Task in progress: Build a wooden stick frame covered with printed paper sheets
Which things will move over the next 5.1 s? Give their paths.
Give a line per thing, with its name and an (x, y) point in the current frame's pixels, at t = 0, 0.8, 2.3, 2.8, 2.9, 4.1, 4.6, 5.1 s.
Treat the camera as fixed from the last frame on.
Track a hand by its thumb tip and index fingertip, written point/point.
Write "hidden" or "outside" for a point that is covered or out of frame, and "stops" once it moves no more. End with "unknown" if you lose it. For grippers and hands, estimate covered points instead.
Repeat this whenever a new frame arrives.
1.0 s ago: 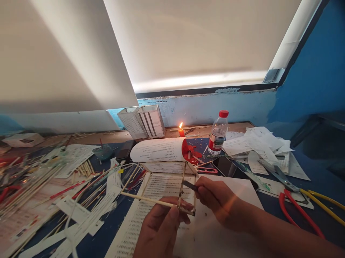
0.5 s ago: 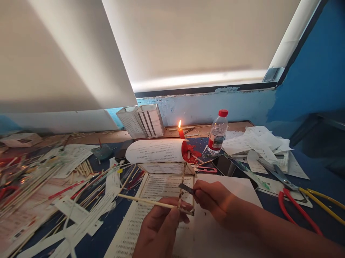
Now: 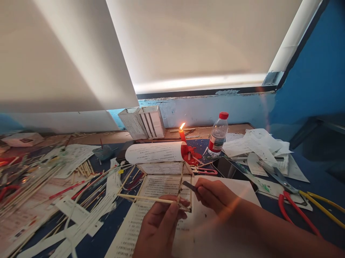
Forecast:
wooden stick frame with printed paper attached: (158, 180) (155, 177) (155, 177) (156, 175) stops
dark red craft knife: (194, 188) (206, 177) (192, 191) (199, 179) (199, 179) (197, 186) (196, 188) (191, 192)
left hand: (176, 201)/(181, 204) (183, 201)/(185, 204) (182, 197)/(182, 200) (182, 197)/(185, 197) (182, 196)/(185, 197) (182, 194)/(184, 196) (182, 193)/(185, 193) (186, 194)/(186, 196)
right hand: (199, 189)/(201, 202) (205, 183)/(196, 177) (200, 193)/(190, 189) (204, 180)/(192, 175) (203, 180)/(190, 174) (205, 189)/(186, 181) (204, 192)/(185, 185) (201, 194)/(185, 190)

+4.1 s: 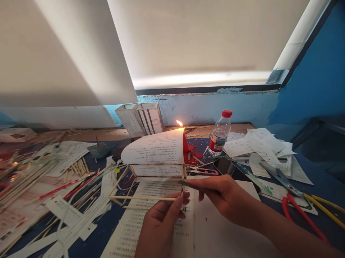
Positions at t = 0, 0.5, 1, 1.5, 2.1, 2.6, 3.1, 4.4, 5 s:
dark red craft knife: (198, 188) (197, 191) (192, 195) (190, 191) (195, 185) (196, 192) (193, 193) (196, 204) (185, 162)
right hand: (206, 191)/(186, 183) (206, 194)/(185, 188) (203, 197)/(185, 193) (204, 192)/(187, 190) (206, 187)/(188, 180) (205, 195)/(186, 189) (205, 197)/(186, 190) (204, 210)/(201, 207) (184, 171)/(179, 164)

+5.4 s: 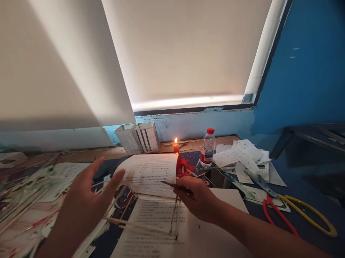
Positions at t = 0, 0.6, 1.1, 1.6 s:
wooden stick frame with printed paper attached: (148, 196) (149, 189) stops
dark red craft knife: (178, 188) (194, 160) (198, 159) (193, 144)
left hand: (122, 178)/(109, 160) (136, 164)/(135, 161) stops
right hand: (176, 193)/(172, 196) (193, 159)/(197, 165) (191, 159)/(187, 155) (194, 148)/(193, 154)

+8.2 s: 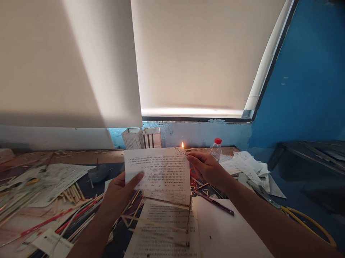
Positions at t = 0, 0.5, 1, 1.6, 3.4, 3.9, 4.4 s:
wooden stick frame with printed paper attached: (159, 198) (158, 196) (158, 195) (159, 195) (155, 206) (156, 204) (156, 200)
dark red craft knife: (217, 205) (217, 205) (217, 205) (208, 191) (211, 193) (209, 199) (201, 197)
small metal tweezers: (184, 153) (189, 153) (203, 180) hidden hidden hidden hidden
right hand: (188, 157)/(182, 163) (193, 157)/(186, 160) (204, 185)/(201, 181) (207, 200)/(207, 198) (201, 202)/(192, 200) (200, 212)/(189, 210) (198, 212)/(187, 210)

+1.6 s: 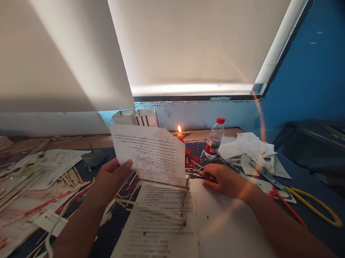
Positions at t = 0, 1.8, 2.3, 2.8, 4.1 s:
wooden stick frame with printed paper attached: (154, 179) (146, 193) (147, 190) (147, 186) (145, 187)
dark red craft knife: (205, 178) (207, 188) (203, 195) (192, 191) (184, 177)
right hand: (205, 183)/(205, 181) (198, 187)/(188, 184) (196, 197)/(184, 195) (194, 197)/(183, 194) (190, 181)/(178, 178)

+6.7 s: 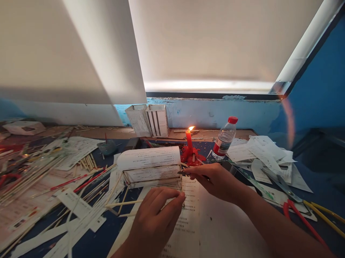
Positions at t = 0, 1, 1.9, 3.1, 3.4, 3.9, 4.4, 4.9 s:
dark red craft knife: (191, 175) (190, 176) (191, 179) (192, 177) (192, 178) (191, 179) (188, 183) (185, 186)
right hand: (195, 176)/(183, 172) (194, 180)/(181, 174) (193, 181)/(180, 176) (193, 180)/(181, 174) (193, 181)/(181, 177) (193, 182)/(180, 176) (196, 188)/(181, 183) (199, 186)/(182, 188)

